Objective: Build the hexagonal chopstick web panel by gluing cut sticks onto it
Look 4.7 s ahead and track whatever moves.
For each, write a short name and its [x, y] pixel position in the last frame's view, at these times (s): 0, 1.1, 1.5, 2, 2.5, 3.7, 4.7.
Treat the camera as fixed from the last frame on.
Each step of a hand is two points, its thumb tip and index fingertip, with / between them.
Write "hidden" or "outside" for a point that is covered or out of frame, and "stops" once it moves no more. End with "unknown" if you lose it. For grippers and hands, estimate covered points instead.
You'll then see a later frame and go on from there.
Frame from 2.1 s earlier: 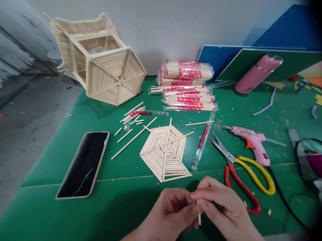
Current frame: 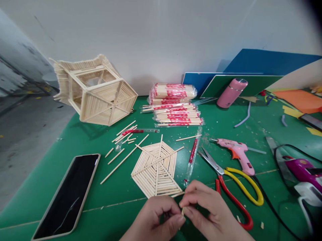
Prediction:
short wooden stick: [183, 213] [134, 160] stops
left hand: [185, 215]/[179, 229] [129, 163]/[128, 168] [108, 149]/[109, 153] [101, 155]/[103, 160] [118, 145]/[118, 148] [119, 137]/[117, 138] [161, 213]/[166, 204]
right hand: [185, 211]/[180, 214] [184, 181]/[179, 175] [186, 183]/[182, 176] [186, 184]/[183, 177] [187, 185]/[183, 179] [193, 186]/[188, 182] [181, 213]/[175, 213]

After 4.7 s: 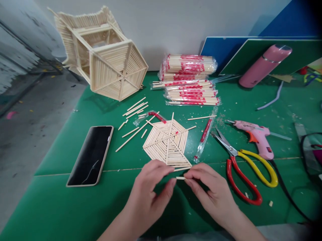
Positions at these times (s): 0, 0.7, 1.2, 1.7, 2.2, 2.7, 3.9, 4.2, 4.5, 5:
short wooden stick: [181, 178] [188, 184] [180, 170] [190, 202] [190, 191] [189, 180] [196, 185] [184, 175] [173, 165] [174, 164]
pink hot glue gun: [257, 133] [257, 133] [256, 133] [271, 126] [260, 130] [220, 155] [214, 165] [224, 154] [230, 163] [228, 169]
left hand: [172, 178]/[177, 172] [190, 185]/[189, 188] [180, 168]/[181, 172] [192, 200]/[193, 209] [205, 240]/outside [189, 177]/[190, 183] [195, 181]/[195, 190] [184, 172]/[183, 181] [173, 163]/[173, 171] [175, 163]/[174, 170]
right hand: [190, 181]/[184, 180] [197, 189]/[195, 193] [258, 144]/[271, 138] [264, 141]/[269, 134] [249, 149]/[249, 145] [201, 182]/[207, 173] [194, 192]/[203, 183] [215, 176]/[209, 167] [223, 185]/[216, 176] [221, 187]/[215, 182]

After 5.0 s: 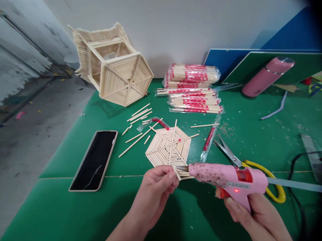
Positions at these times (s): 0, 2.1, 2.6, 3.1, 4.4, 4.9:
short wooden stick: [177, 173] [171, 168] [166, 178] hidden [175, 177] [173, 177]
pink hot glue gun: [232, 182] [231, 187] hidden hidden [271, 145] [271, 145]
left hand: [178, 173]/[178, 180] [171, 168]/[170, 173] [166, 176]/[169, 181] [175, 175]/[171, 184] [168, 184]/[172, 175] [167, 182]/[172, 178]
right hand: [225, 200]/[219, 195] [226, 205]/[222, 202] unknown

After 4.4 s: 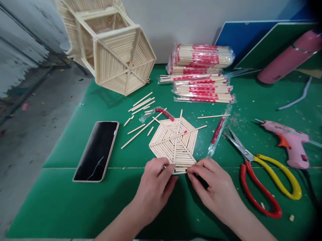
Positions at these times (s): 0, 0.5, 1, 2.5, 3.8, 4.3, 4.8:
short wooden stick: [150, 131] [150, 131] [150, 131] [150, 131] [150, 131] [172, 153] [209, 189]
left hand: [173, 177]/[177, 168] [172, 175]/[177, 171] [171, 175]/[177, 174] [171, 176]/[181, 172] [147, 127]/[146, 131] [158, 133]/[157, 137] [215, 184]/[210, 189]
right hand: [193, 175]/[187, 175] [188, 174]/[183, 175] [197, 174]/[191, 171] [225, 164]/[224, 159] [241, 169]/[237, 163] [234, 171]/[231, 164] [213, 189]/[210, 184]

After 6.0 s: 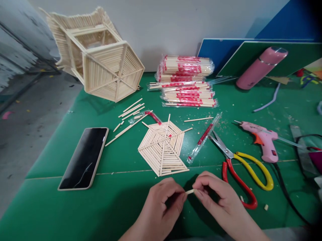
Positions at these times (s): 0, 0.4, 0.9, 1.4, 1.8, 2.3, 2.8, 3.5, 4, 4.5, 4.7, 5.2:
short wooden stick: [190, 192] [186, 188] [184, 181] [167, 167] [175, 169] [176, 168] [174, 168] [175, 168] [176, 170] [185, 179] [186, 171] [177, 159]
red and yellow scissors: [232, 157] [232, 157] [232, 157] [232, 157] [232, 157] [232, 157] [232, 157] [232, 157] [232, 157] [232, 157] [231, 157] [222, 161]
left hand: [187, 194]/[185, 204] [181, 194]/[185, 193] [180, 188]/[184, 195] [167, 173]/[168, 181] [173, 173]/[175, 174] [173, 173]/[175, 173] [169, 174]/[172, 173] [170, 176]/[175, 174] [169, 175]/[173, 171] [181, 186]/[183, 196] [185, 178]/[185, 189] [176, 165]/[175, 171]
right hand: [197, 191]/[196, 196] [195, 188]/[192, 191] [237, 172]/[237, 164] [249, 170]/[248, 165] [238, 170]/[235, 163] [186, 171]/[181, 171] [184, 170]/[180, 172] [186, 171]/[181, 170] [188, 172]/[182, 172] [235, 173]/[233, 165] [248, 173]/[247, 162] unknown

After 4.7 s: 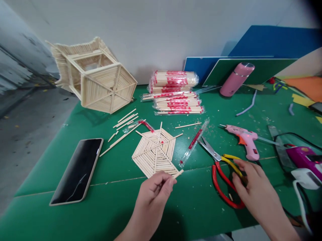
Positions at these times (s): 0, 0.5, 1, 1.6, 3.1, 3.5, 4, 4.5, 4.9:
short wooden stick: [178, 175] [167, 164] [160, 159] [161, 156] [171, 167] [177, 163] [179, 168] [178, 169] [176, 169]
red and yellow scissors: [220, 159] [211, 163] [198, 167] [193, 178] [219, 162] [200, 184] [197, 187] [195, 188] [194, 188]
left hand: [175, 180]/[175, 191] [166, 168]/[166, 175] [159, 157]/[161, 162] [160, 158]/[164, 164] [168, 176]/[170, 191] [175, 171]/[178, 179] [174, 174]/[180, 179] [172, 176]/[176, 183] [171, 176]/[177, 185]

